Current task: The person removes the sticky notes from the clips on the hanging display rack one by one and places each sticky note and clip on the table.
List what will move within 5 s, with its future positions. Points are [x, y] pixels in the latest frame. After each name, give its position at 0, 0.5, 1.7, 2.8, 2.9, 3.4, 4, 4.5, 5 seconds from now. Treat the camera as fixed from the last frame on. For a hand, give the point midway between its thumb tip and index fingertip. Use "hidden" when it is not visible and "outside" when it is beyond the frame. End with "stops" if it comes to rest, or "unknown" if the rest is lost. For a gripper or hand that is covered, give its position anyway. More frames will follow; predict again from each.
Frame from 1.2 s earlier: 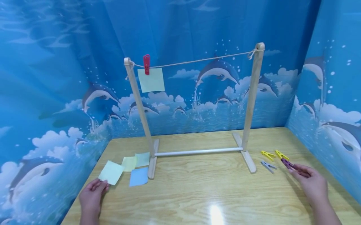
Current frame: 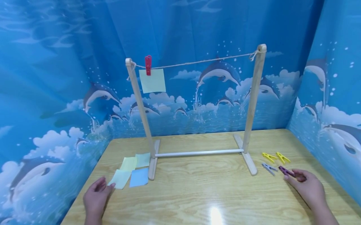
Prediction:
left hand: [108, 180] [109, 176] [133, 158] [148, 137] [148, 134] [151, 124] [156, 110] [158, 99] [158, 93]
right hand: [289, 174] [281, 162] [260, 150] [237, 131] [235, 128] [224, 119] [209, 105] [194, 91] [177, 78]

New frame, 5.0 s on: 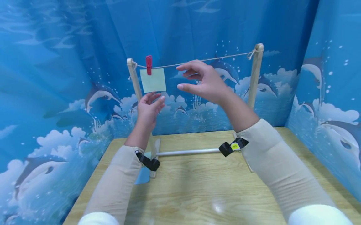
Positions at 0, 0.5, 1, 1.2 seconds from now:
right hand: [177, 77] [163, 68] [153, 58] [152, 57]

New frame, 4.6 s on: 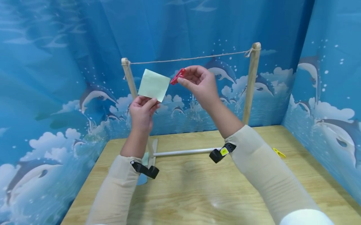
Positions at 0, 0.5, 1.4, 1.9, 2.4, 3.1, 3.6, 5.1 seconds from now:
light green sticky note: [154, 86] [156, 93] [150, 109] [142, 118] [134, 133] [126, 149] [119, 157] [103, 169]
red clothespin: [178, 77] [191, 91] [221, 109] [235, 120] [248, 128] [264, 141] [276, 149] [293, 159]
left hand: [152, 94] [153, 101] [145, 117] [138, 127] [131, 141] [122, 160] [115, 168] [96, 177]
right hand: [180, 75] [194, 88] [225, 106] [241, 118] [254, 129] [271, 143] [283, 152] [297, 163]

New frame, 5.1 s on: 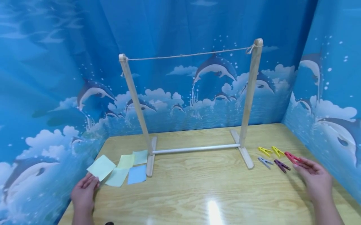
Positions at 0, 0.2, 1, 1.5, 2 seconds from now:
light green sticky note: [102, 167] [102, 166] [108, 166] [110, 167] [112, 167]

